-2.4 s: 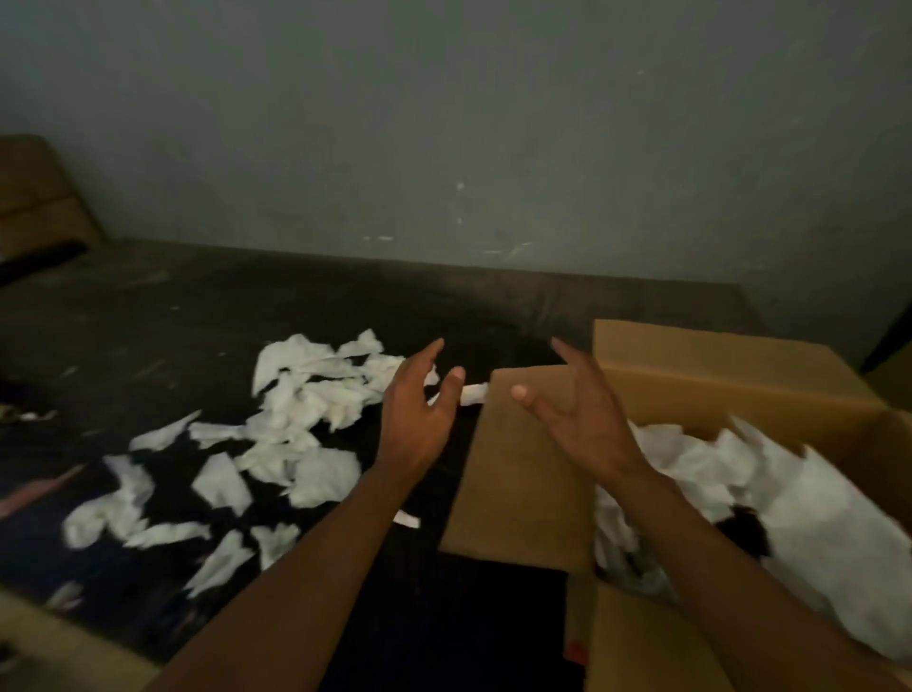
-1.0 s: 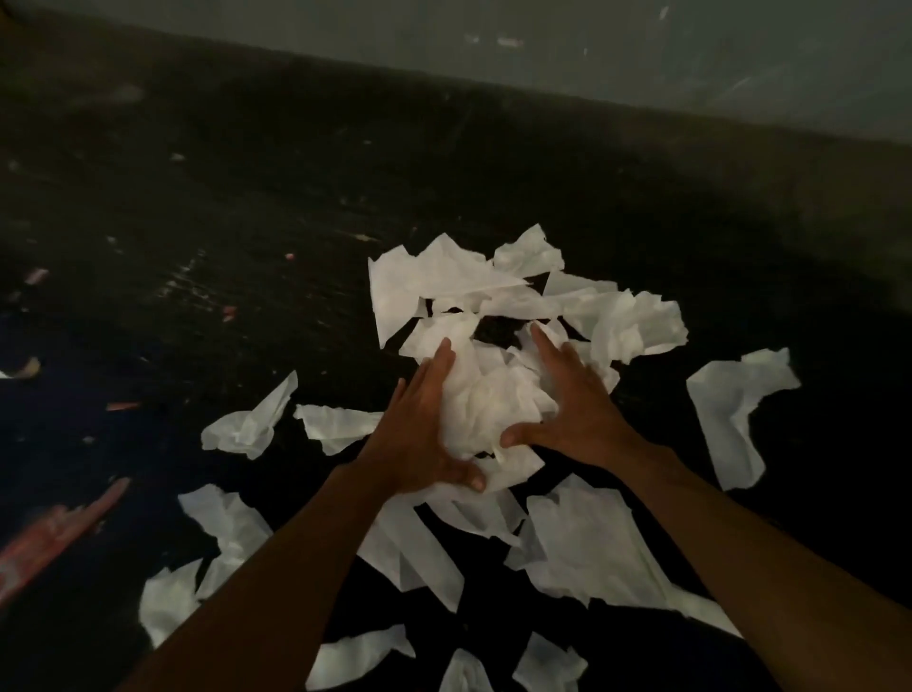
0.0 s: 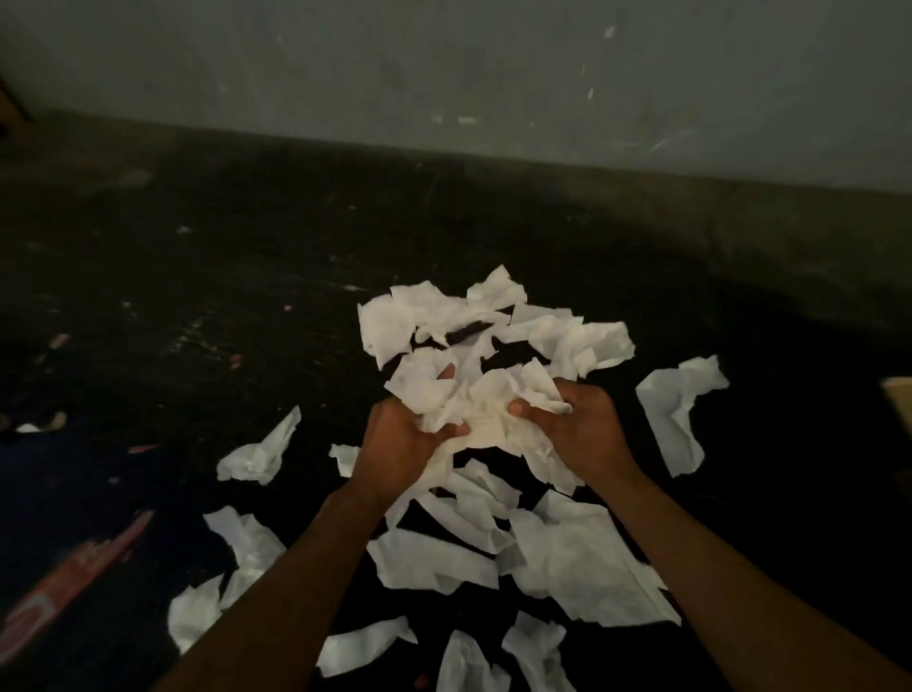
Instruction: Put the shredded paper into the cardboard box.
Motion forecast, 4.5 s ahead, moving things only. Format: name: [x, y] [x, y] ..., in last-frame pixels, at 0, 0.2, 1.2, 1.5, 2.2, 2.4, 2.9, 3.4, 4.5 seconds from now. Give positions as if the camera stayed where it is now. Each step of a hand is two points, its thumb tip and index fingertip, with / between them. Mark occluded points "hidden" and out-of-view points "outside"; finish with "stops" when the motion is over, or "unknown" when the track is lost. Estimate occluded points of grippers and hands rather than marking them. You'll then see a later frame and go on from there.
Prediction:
bunch of white shredded paper: [482, 397] [486, 358] hidden outside outside outside stops
left hand: [466, 428]/[444, 368] [464, 393]/[454, 333] unknown
right hand: [509, 407]/[516, 398] [533, 372]/[544, 358] unknown

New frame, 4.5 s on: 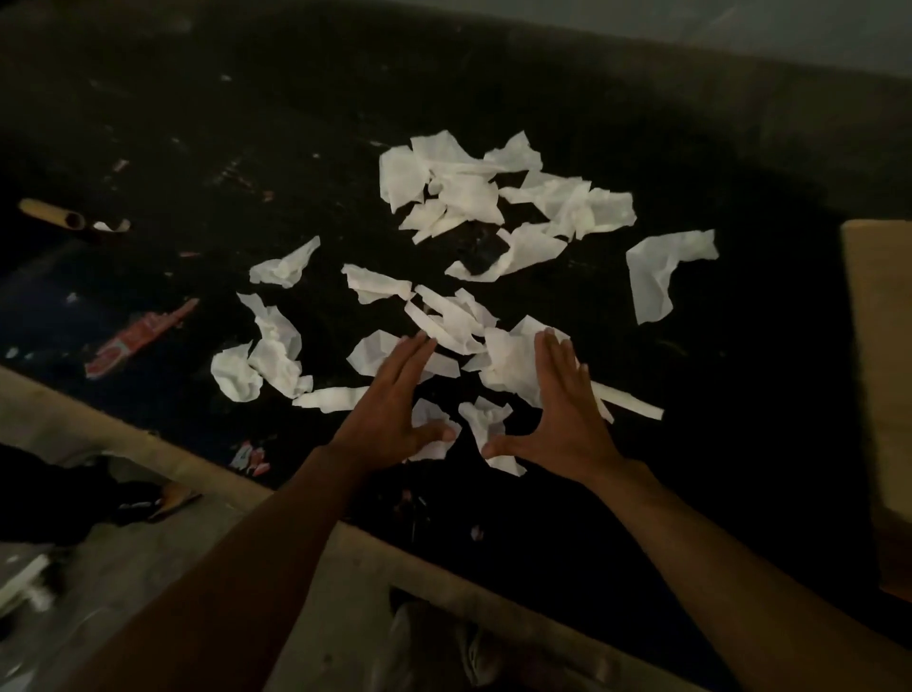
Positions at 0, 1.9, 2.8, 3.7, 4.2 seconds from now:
bunch of white shredded paper: [502, 360] [510, 368] [496, 239] outside outside
left hand: [458, 429]/[433, 336] [444, 364]/[460, 346] [407, 261]/[407, 200] outside outside
right hand: [477, 448]/[540, 331] [520, 371]/[558, 302] [489, 254]/[512, 189] outside outside

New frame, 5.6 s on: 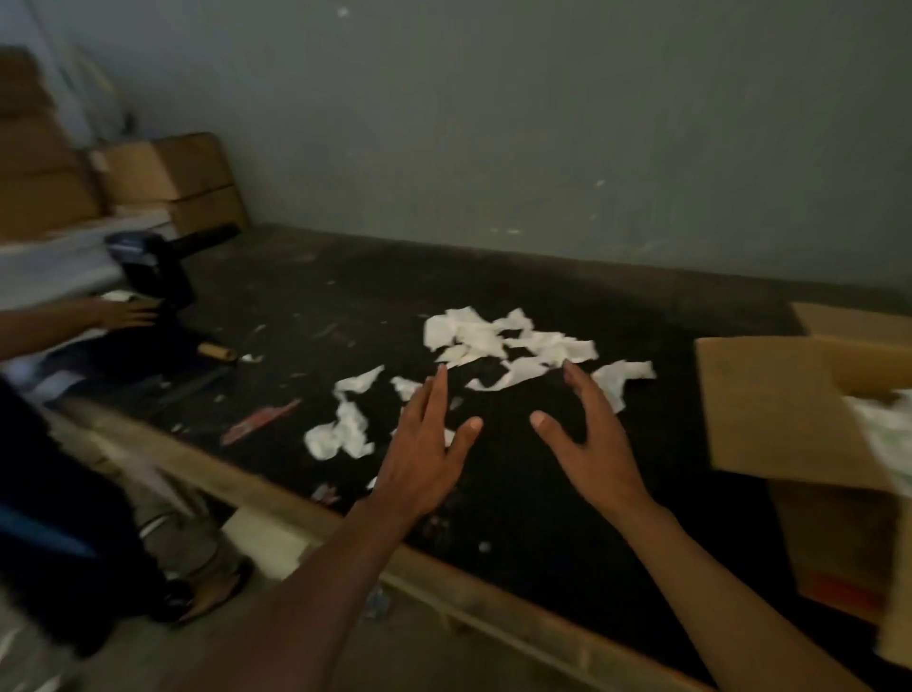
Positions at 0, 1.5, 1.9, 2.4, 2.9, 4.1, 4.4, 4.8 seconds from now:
bunch of white shredded paper: [342, 428] [353, 435] [353, 371] [386, 384] [390, 400] [434, 356] [601, 369] outside
left hand: [477, 415]/[441, 361] [373, 429]/[344, 380] [366, 365]/[338, 331] [373, 389]/[365, 341] [377, 398]/[379, 365] [460, 347]/[452, 312] [642, 355]/[634, 317] outside
right hand: [532, 415]/[564, 358] [403, 445]/[422, 397] [403, 394]/[427, 361] [391, 380]/[420, 353] [387, 408]/[399, 382] [538, 337]/[540, 329] [755, 360]/[762, 354] outside

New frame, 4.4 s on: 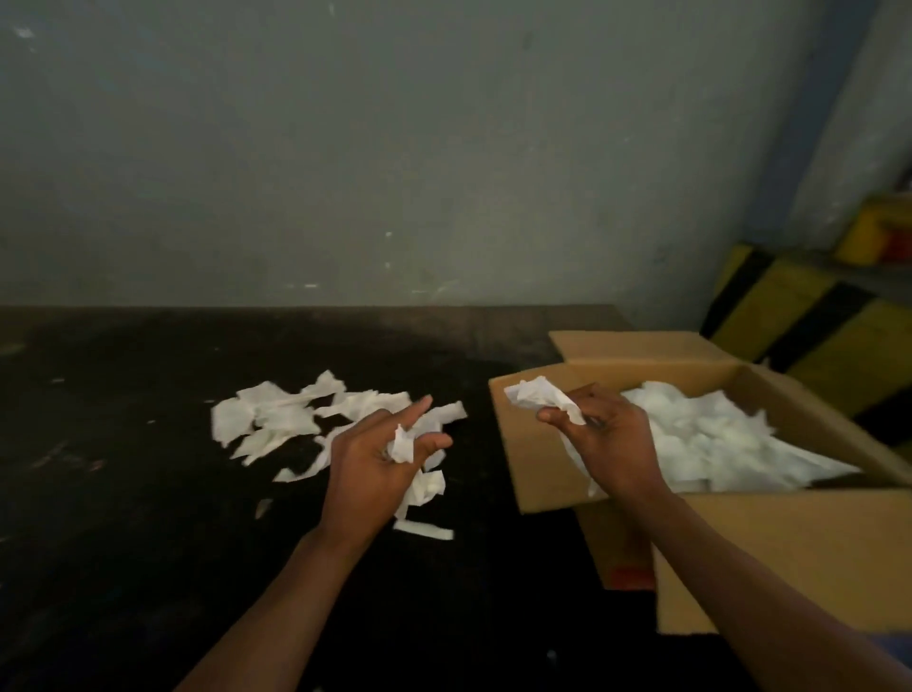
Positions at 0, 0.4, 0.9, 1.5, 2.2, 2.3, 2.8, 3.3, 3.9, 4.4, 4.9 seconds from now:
bunch of white shredded paper: [413, 457] [704, 386] [721, 412] [721, 412] hidden hidden hidden hidden hidden hidden hidden
bunch of white shredded paper: [363, 407] [363, 407] [363, 407] [363, 407] [363, 407] [363, 407] [363, 407] [363, 407] [390, 410] [371, 410] [307, 425]
left hand: [448, 437]/[433, 396] [689, 377]/[678, 354] [666, 383]/[648, 358] [627, 355]/[616, 331] [322, 546]/[312, 506] [322, 548]/[311, 511] [357, 526]/[341, 494] [360, 465]/[348, 440] [392, 431]/[393, 392] [375, 396]/[374, 398] [305, 417]/[300, 398]
right hand: [540, 413]/[544, 404] [737, 388]/[738, 382] [760, 410]/[748, 368] [769, 331]/[754, 310] [434, 505]/[432, 472] [419, 524]/[420, 489] [409, 531]/[417, 505] [414, 460]/[416, 450] [407, 429]/[415, 410] [416, 405]/[417, 410] [342, 409]/[342, 390]

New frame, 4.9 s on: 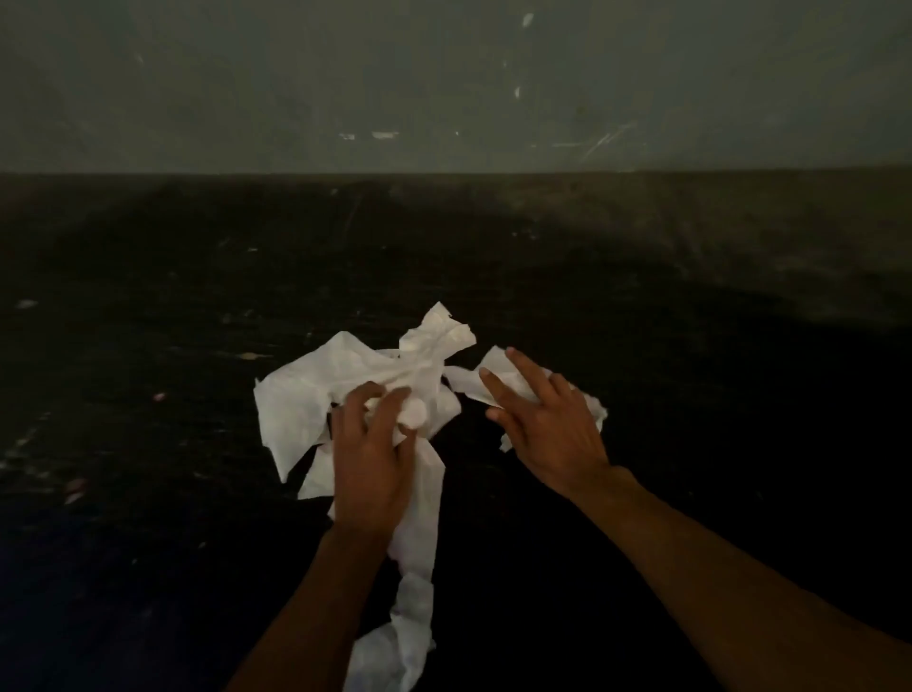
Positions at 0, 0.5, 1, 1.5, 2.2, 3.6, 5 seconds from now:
bunch of white shredded paper: [419, 435] [442, 459] [457, 494] [602, 592] hidden outside hidden
left hand: [416, 428]/[404, 388] [453, 446]/[434, 436] [471, 453]/[444, 417] [705, 515]/[547, 330] unknown
right hand: [488, 413]/[481, 368] [486, 427]/[502, 405] [521, 449]/[546, 384] [861, 483]/[875, 275] unknown

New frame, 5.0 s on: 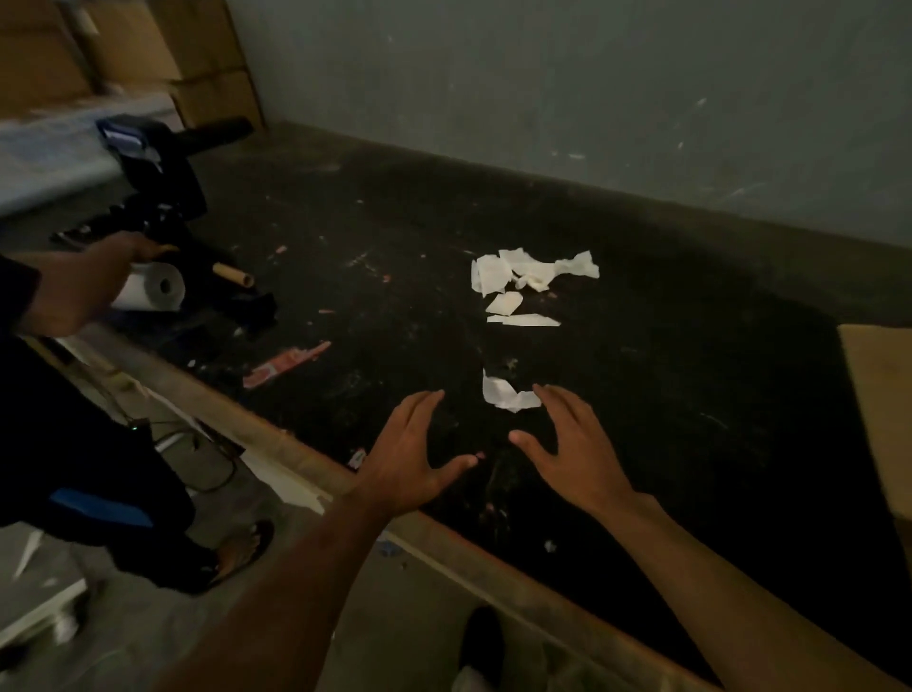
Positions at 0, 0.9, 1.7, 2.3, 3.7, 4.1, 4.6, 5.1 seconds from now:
bunch of white shredded paper: [520, 270] [520, 270] [522, 274] [524, 298] [534, 294] [544, 276] [586, 245] [751, 286]
left hand: [475, 456]/[442, 385] [464, 359]/[453, 327] [496, 297]/[510, 243] [494, 298]/[485, 292] [529, 273]/[530, 258] [538, 259]/[544, 237] [578, 222]/[590, 192] [760, 273]/[796, 226]
right hand: [513, 432]/[534, 380] [479, 379]/[485, 356] [498, 320]/[514, 289] [517, 321]/[521, 304] [573, 282]/[580, 265] [579, 252]/[595, 241] [631, 219]/[643, 194] [894, 262]/outside

